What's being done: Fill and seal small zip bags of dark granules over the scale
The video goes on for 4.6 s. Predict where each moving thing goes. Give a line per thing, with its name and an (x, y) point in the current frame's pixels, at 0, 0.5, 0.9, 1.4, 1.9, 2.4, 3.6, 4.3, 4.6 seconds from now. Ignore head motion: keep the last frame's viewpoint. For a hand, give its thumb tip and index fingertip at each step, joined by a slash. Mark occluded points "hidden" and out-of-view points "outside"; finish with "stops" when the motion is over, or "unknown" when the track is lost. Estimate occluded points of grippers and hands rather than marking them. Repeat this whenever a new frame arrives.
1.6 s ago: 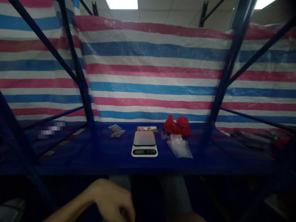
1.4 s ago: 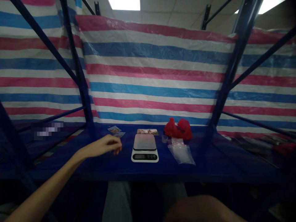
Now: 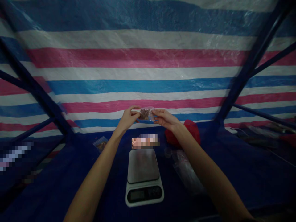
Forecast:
small clear zip bag of dark granules: (145, 114) (148, 122) (146, 128) (145, 131) (145, 131) (144, 128) (144, 128) (144, 131) (144, 127)
left hand: (142, 113)/(141, 108) (153, 117)/(150, 127) (149, 127)/(148, 132) (146, 128)/(143, 134) (150, 127)/(146, 133) (144, 127)/(144, 132) (144, 128)/(145, 133) (142, 128)/(137, 134) (145, 125)/(142, 131)
right hand: (151, 111)/(150, 113) (146, 119)/(148, 121) (142, 123)/(147, 126) (142, 123)/(146, 128) (142, 125)/(147, 127) (142, 123)/(144, 126) (141, 122)/(144, 127) (147, 128)/(151, 129) (146, 125)/(146, 123)

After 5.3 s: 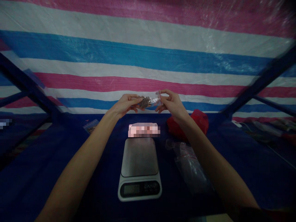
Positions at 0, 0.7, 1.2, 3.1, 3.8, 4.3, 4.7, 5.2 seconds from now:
small clear zip bag of dark granules: (149, 101) (149, 104) (147, 90) (194, 124) (196, 124) (197, 124) (198, 124) (203, 120)
left hand: (144, 99)/(145, 101) (147, 105)/(146, 103) (146, 93)/(145, 93) (107, 124)/(108, 119) stops
right hand: (156, 95)/(156, 94) (154, 94)/(154, 94) (158, 90)/(150, 94) (188, 119)/(194, 123) (195, 114)/(193, 118) (196, 118)/(196, 121) (199, 118)/(201, 122) (215, 117)/(208, 114)

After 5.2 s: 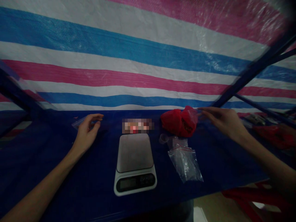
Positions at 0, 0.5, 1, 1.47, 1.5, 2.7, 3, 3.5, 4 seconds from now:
small clear zip bag of dark granules: (194, 115) (176, 159) (171, 163) stops
small clear zip bag of dark granules: (79, 124) (79, 124) (79, 124) (93, 126) (93, 126) (145, 106) (145, 111) (145, 112) (144, 115)
left hand: (101, 121)/(102, 116) (103, 122)/(104, 117) (104, 123)/(106, 118) (99, 127)/(97, 120) (98, 128)/(97, 121) (156, 96)/(145, 104) (152, 106)/(144, 109) (147, 112)/(145, 112) (143, 114)/(142, 117)
right hand: (204, 113)/(198, 110) (181, 177)/(174, 157) (191, 122)/(194, 105) (195, 136)/(197, 124) (194, 135)/(195, 124) (141, 100)/(144, 103) (139, 103)/(145, 107) (143, 100)/(147, 106) (138, 103)/(145, 110)

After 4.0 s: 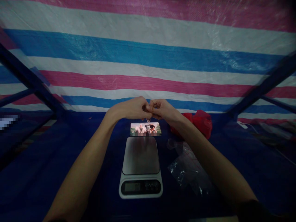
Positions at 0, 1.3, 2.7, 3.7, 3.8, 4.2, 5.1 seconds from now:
small clear zip bag of dark granules: (149, 118) (147, 115) (149, 95) (207, 120) (204, 119) (200, 122) (200, 124)
left hand: (150, 117)/(149, 119) (146, 113)/(142, 119) (145, 91)/(135, 100) (112, 123)/(111, 128) (113, 124)/(111, 128) (112, 123)/(111, 125) (112, 123)/(112, 123)
right hand: (145, 106)/(152, 113) (147, 109)/(151, 113) (151, 94)/(146, 98) (210, 116)/(212, 117) (206, 115)/(209, 116) (203, 118)/(207, 119) (195, 116)/(195, 119)

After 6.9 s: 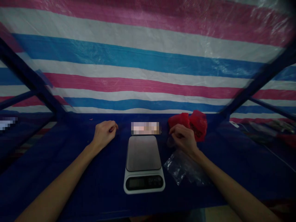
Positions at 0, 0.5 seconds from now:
left hand: (113, 127)/(116, 130) (112, 133)/(110, 136)
right hand: (175, 132)/(180, 138) (183, 137)/(191, 140)

